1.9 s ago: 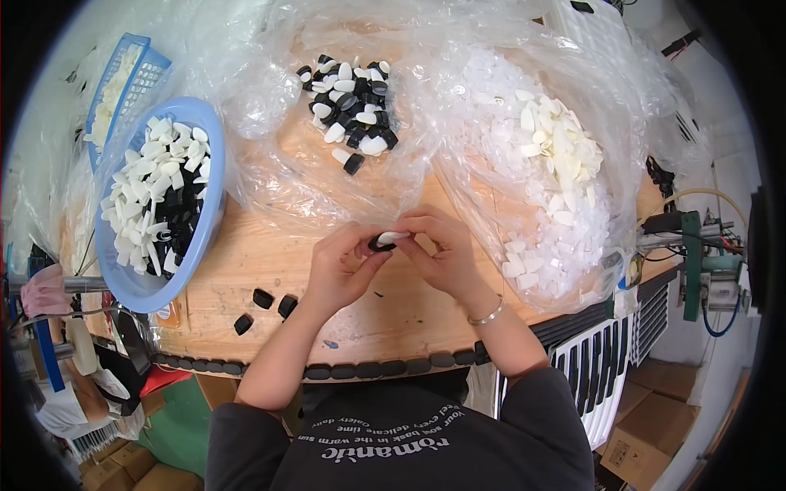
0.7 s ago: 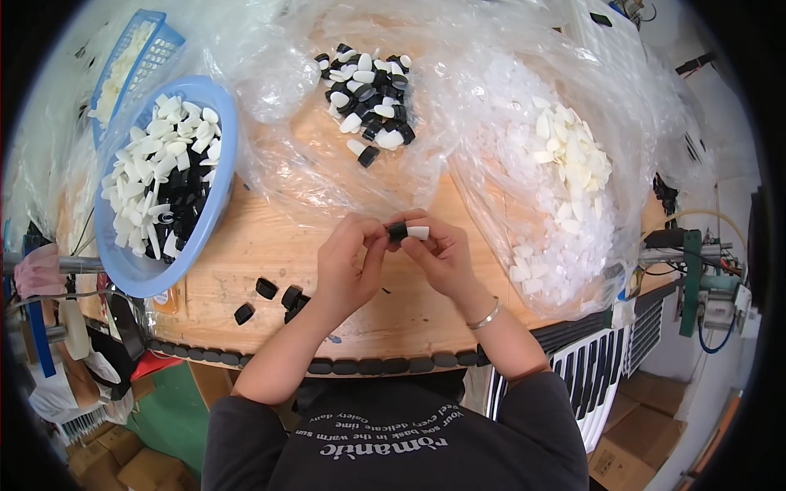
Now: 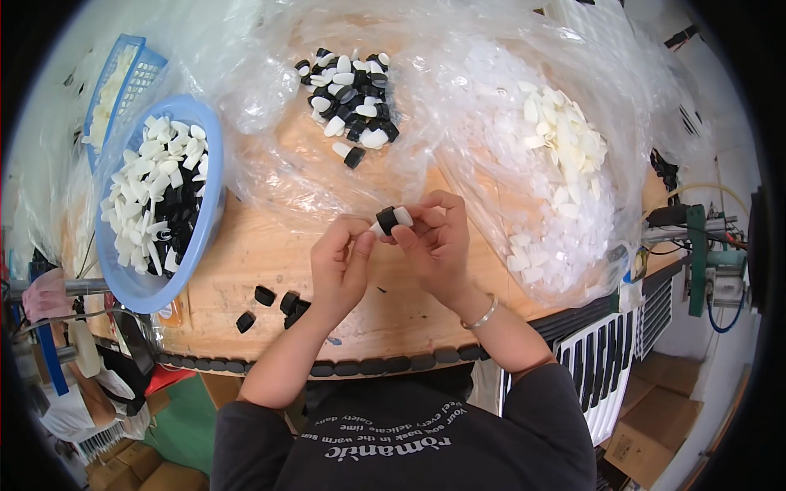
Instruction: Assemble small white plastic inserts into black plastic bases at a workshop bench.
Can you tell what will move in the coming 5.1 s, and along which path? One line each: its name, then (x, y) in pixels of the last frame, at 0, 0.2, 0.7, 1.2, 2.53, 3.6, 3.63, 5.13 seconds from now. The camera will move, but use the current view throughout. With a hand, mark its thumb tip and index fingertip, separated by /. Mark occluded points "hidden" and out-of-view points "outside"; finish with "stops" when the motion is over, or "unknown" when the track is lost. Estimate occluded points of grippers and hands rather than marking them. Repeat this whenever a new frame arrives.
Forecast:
black plastic base: (387, 220) (380, 227) (379, 235) (383, 242) (381, 233) (380, 229) (379, 231) (383, 240)
white plastic insert: (400, 217) (395, 226) (391, 233) (385, 241) (383, 233) (381, 231) (380, 233) (386, 240)
left hand: (370, 234)/(372, 236) (368, 234)/(369, 232) (374, 246)/(377, 238) (365, 247)/(376, 235) (377, 244)/(374, 211) (377, 241)/(374, 216) (378, 241)/(375, 216) (387, 250)/(381, 221)
right hand: (394, 232)/(416, 200) (392, 238)/(412, 209) (392, 247)/(409, 218) (392, 257)/(398, 243) (389, 250)/(395, 236) (390, 250)/(390, 236) (388, 251)/(388, 236) (395, 243)/(404, 242)

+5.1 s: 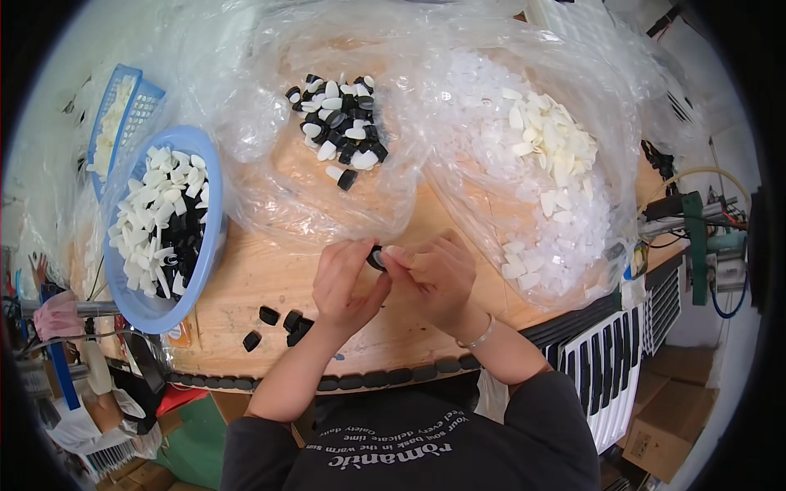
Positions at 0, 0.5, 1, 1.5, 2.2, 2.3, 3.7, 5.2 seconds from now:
black plastic base: (376, 258) (375, 254) (377, 262) (377, 264) (363, 242) (363, 242) (378, 247) (398, 235)
white plastic insert: (378, 258) (375, 255) hidden hidden (362, 242) (362, 242) (375, 247) (373, 243)
left hand: (382, 267)/(372, 240) (376, 264)/(364, 234) (384, 268)/(375, 238) (381, 266)/(382, 241) (360, 256)/(357, 224) (362, 256)/(359, 223) (377, 262)/(377, 229) (351, 248)/(356, 255)
right hand: (387, 260)/(394, 258) (379, 269)/(384, 264) (384, 263)/(375, 248) (378, 261)/(374, 254) (477, 153)/(482, 148) (477, 154)/(482, 149) (440, 196)/(438, 191) (391, 253)/(386, 235)

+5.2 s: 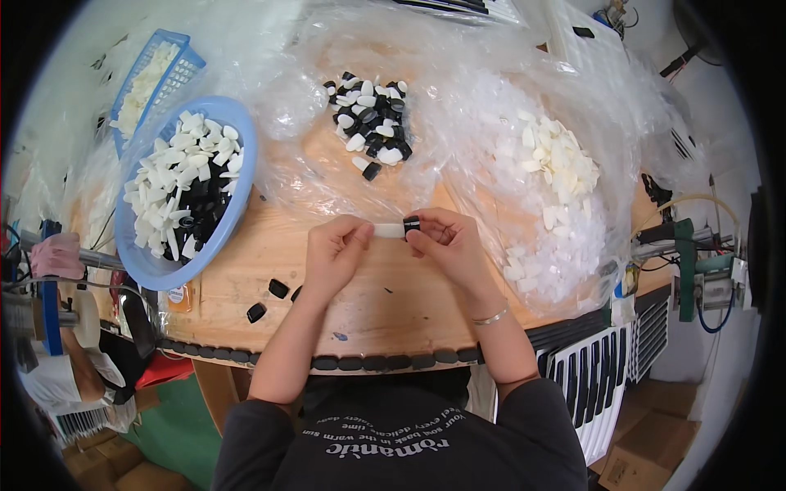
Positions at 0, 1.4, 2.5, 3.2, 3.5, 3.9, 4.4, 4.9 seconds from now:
black plastic base: (411, 226) (408, 124) stops
white plastic insert: (388, 230) (398, 129) stops
black plastic base: (297, 295) (409, 243) (388, 225) (388, 233) (396, 219) (395, 222) (403, 217) (393, 231)
white plastic insert: hidden hidden hidden (403, 238) (414, 219) (414, 222) (390, 222) (396, 230)
left hand: (369, 230)/(372, 237) (409, 255)/(406, 240) (387, 237)/(390, 209) (389, 242)/(390, 218) (384, 231)/(383, 219) (382, 229)/(382, 224) stops
right hand: (407, 237)/(404, 221) (539, 163)/(541, 158) (498, 161)/(497, 145) (402, 242)/(395, 230) (403, 227)/(393, 217) (398, 232)/(393, 216) (404, 230)/(418, 197) (400, 239)/(404, 224)

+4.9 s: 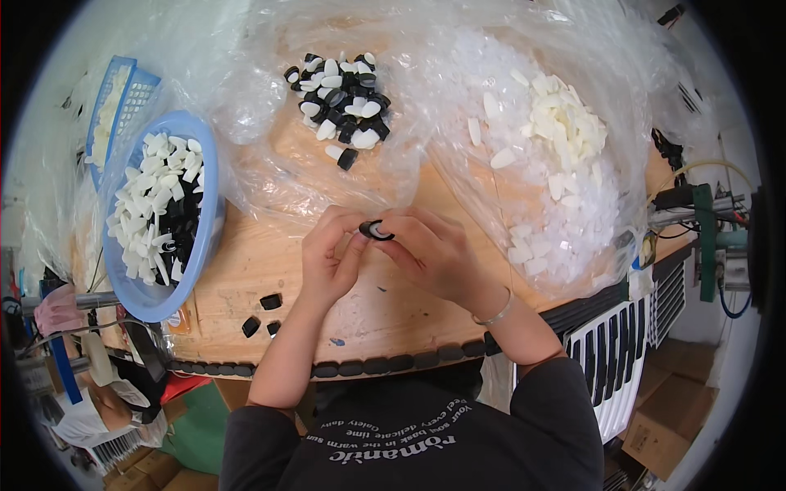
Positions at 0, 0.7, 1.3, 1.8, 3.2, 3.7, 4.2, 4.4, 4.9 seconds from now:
black plastic base: (373, 231) (374, 229) (362, 233) (375, 232) (376, 240) (360, 220) (363, 220) stops
white plastic insert: (377, 230) (369, 228) (357, 231) (374, 229) hidden (357, 217) (362, 217) (364, 218) hidden
small translucent plastic plug: hidden hidden hidden hidden hidden hidden hidden (473, 139) (369, 225)
left hand: (365, 232)/(368, 224) (372, 240)/(363, 212) (368, 245)/(359, 211) (378, 244)/(369, 212) (382, 245)/(376, 218) (359, 233)/(349, 200) (366, 235)/(355, 199) (368, 235)/(361, 201) (372, 238)/(363, 206)
right hand: (382, 240)/(383, 224) (380, 242)/(387, 231) (524, 186)/(527, 183) (489, 195)/(493, 196) (371, 241)/(363, 229) (506, 132)/(506, 128) (502, 150)/(506, 145) (471, 155)/(475, 145) (382, 230)/(378, 218)

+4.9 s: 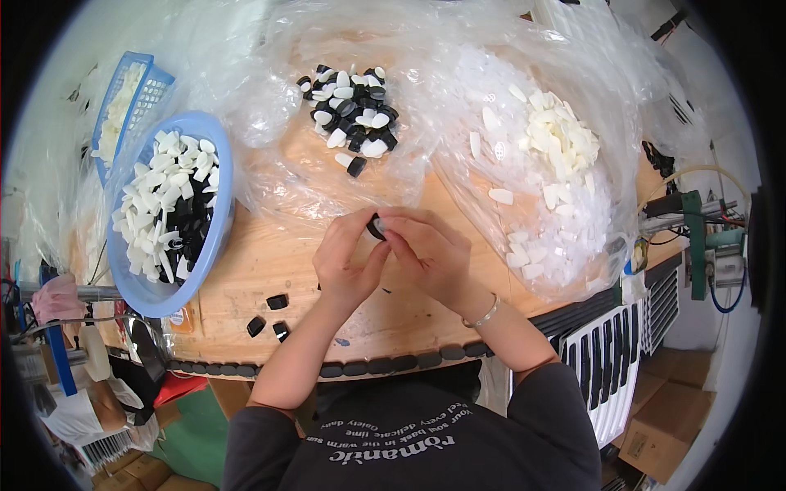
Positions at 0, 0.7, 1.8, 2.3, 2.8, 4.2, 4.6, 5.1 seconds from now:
black plastic base: (376, 227) (379, 226) (392, 224) (402, 228) hidden hidden hidden hidden
white plastic insert: hidden hidden hidden (380, 230) (374, 120) stops
black plastic base: hidden (320, 284) (320, 284) (333, 286) (346, 287) (380, 234) stops
left hand: (381, 240)/(374, 209) (380, 237)/(376, 208) (391, 239)/(390, 208) (358, 235)/(365, 242) (345, 292)/(346, 275) (384, 244)/(379, 231) (380, 243)/(377, 224) (379, 244)/(373, 224)
right hand: (392, 232)/(390, 219) (388, 233)/(388, 216) (390, 228)/(386, 218) (401, 229)/(393, 225) (507, 163)/(508, 157) (402, 238)/(394, 231) (400, 240)/(386, 235) (394, 241)/(385, 230)

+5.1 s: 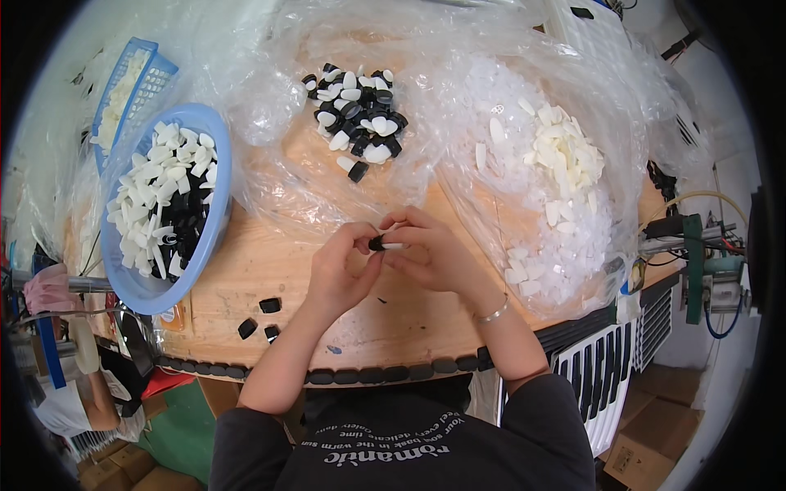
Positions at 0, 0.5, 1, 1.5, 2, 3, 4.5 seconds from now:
black plastic base: (376, 243) (380, 234) (386, 226) (382, 242) (383, 245) (393, 251) (374, 253)
white plastic insert: (393, 245) (400, 233) (373, 232) (369, 249) (365, 252) (367, 260) (369, 252)
left hand: (377, 252)/(374, 233) (370, 244)/(369, 236) (361, 235)/(360, 223) (371, 249)/(372, 242) (366, 255)/(369, 242) (368, 262)/(376, 249) (375, 264)/(368, 231)
right hand: (393, 251)/(385, 240) (388, 241)/(375, 230) (393, 232)/(407, 212) (380, 255)/(389, 242) (378, 260)/(388, 249) (382, 267)/(391, 252) (539, 244)/(540, 243)

